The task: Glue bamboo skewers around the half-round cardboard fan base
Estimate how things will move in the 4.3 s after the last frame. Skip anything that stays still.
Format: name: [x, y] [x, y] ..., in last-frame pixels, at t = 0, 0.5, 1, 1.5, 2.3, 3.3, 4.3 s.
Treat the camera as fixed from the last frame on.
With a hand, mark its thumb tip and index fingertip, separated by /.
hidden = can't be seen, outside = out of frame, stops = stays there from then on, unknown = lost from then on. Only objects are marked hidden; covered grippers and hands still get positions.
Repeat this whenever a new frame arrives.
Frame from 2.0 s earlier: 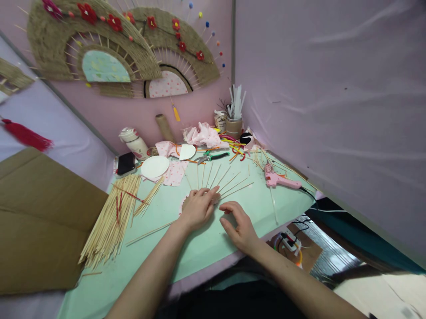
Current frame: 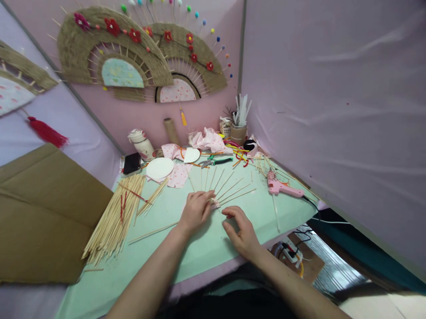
left hand: [209, 202]/[216, 195] [194, 192]/[196, 196] [215, 220]/[221, 228] [216, 222]/[226, 220] [206, 214]/[209, 213] [145, 196]/[153, 190] unknown
right hand: [225, 221]/[222, 214] [225, 221]/[221, 217] [226, 223]/[225, 219] [230, 221]/[223, 220] [263, 202]/[259, 206] [196, 229]/[191, 228] [170, 251]/[160, 249]

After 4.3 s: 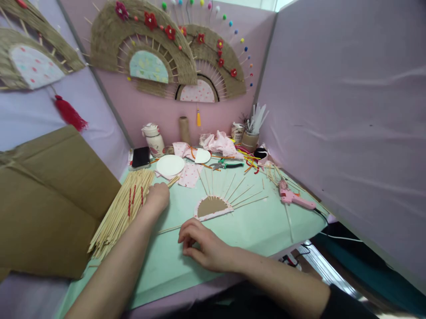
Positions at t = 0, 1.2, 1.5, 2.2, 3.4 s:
small bundle of bamboo skewers: hidden [193, 238] [188, 238] [180, 240] [181, 240]
single bamboo skewer: hidden hidden [197, 229] [199, 185] hidden
right hand: [187, 251]/[180, 247] [208, 239]/[206, 245] [200, 237]/[205, 248] [197, 193]/[200, 192] unknown

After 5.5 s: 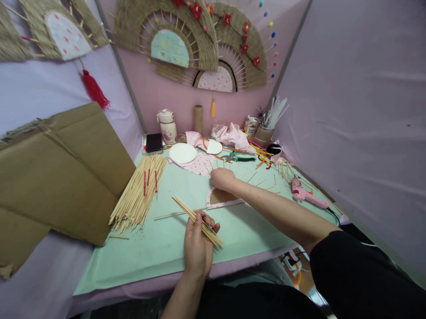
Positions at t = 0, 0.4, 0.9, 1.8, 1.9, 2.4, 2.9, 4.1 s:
small bundle of bamboo skewers: [197, 222] [197, 220] [202, 216] [200, 217] [200, 217] [200, 217] [200, 218] [197, 196]
left hand: [201, 212]/[204, 216] [198, 209]/[202, 213] [203, 206]/[207, 202] [200, 207]/[205, 204] [200, 207]/[205, 204] [200, 208]/[205, 204] [201, 208]/[206, 205] [207, 183]/[205, 184]

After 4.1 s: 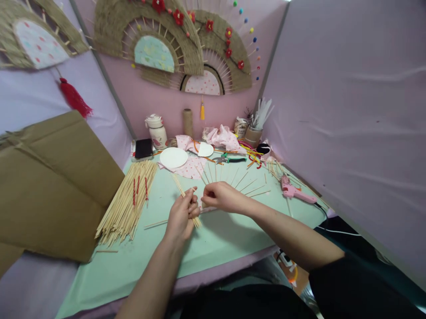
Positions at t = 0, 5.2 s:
small bundle of bamboo skewers: [187, 201] [174, 199]
left hand: [197, 187]/[196, 188] [180, 190]/[179, 206]
right hand: [205, 199]/[207, 203] [197, 158]/[188, 154]

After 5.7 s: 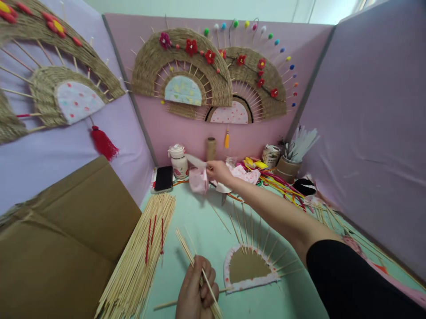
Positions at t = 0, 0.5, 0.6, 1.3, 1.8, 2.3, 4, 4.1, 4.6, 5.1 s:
small bundle of bamboo skewers: [198, 275] [198, 273] [198, 272] [201, 271] [199, 270] [200, 275] outside outside outside [213, 314]
white round disc: [196, 161] [173, 195] stops
flat pink dotted fabric piece: [199, 180] [194, 202] stops
crumpled pink fabric: [244, 174] [244, 174] [244, 174] [266, 173] [270, 173] stops
scissors with red and yellow handles: [252, 164] [252, 164] [252, 164] [252, 164] [252, 164] [237, 160] outside outside [289, 314] [263, 291]
white half-round card: hidden hidden hidden [226, 184] [226, 184] [226, 187] [226, 195] stops
left hand: [200, 254]/[203, 273] [200, 254]/[202, 275] [201, 253]/[204, 275] [204, 253]/[207, 276] [202, 254]/[204, 277] [204, 256]/[205, 276] outside outside outside/[241, 318] [221, 288]/[229, 276]
right hand: [203, 172]/[205, 170] [202, 191]/[193, 184] [215, 189]/[204, 183] [249, 172]/[250, 166] [231, 178]/[232, 172] [247, 148]/[246, 147] outside outside outside/[292, 309] outside/[272, 299]

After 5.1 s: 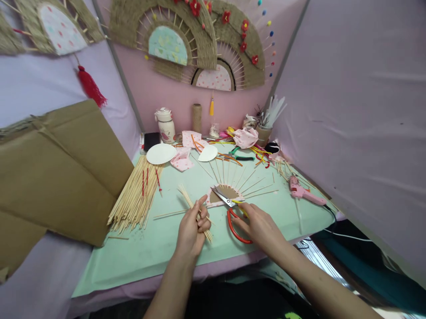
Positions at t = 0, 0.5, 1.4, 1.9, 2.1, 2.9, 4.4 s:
small bundle of bamboo skewers: [196, 214] [197, 215] [197, 213] [196, 212] [196, 206] [195, 202] [200, 204]
scissors with red and yellow handles: [230, 204] [229, 203] [230, 202] [245, 164] [241, 156] [239, 190] [232, 209]
left hand: [201, 199]/[207, 195] [205, 200]/[209, 196] [204, 200]/[209, 196] [205, 198]/[209, 196] [207, 196]/[209, 192] [205, 189]/[206, 191] [209, 189]/[208, 195]
right hand: [236, 218]/[236, 210] [234, 215]/[235, 209] [236, 215]/[235, 209] [249, 173]/[252, 166] [242, 154]/[245, 149] [243, 194]/[243, 188] [238, 217]/[233, 208]

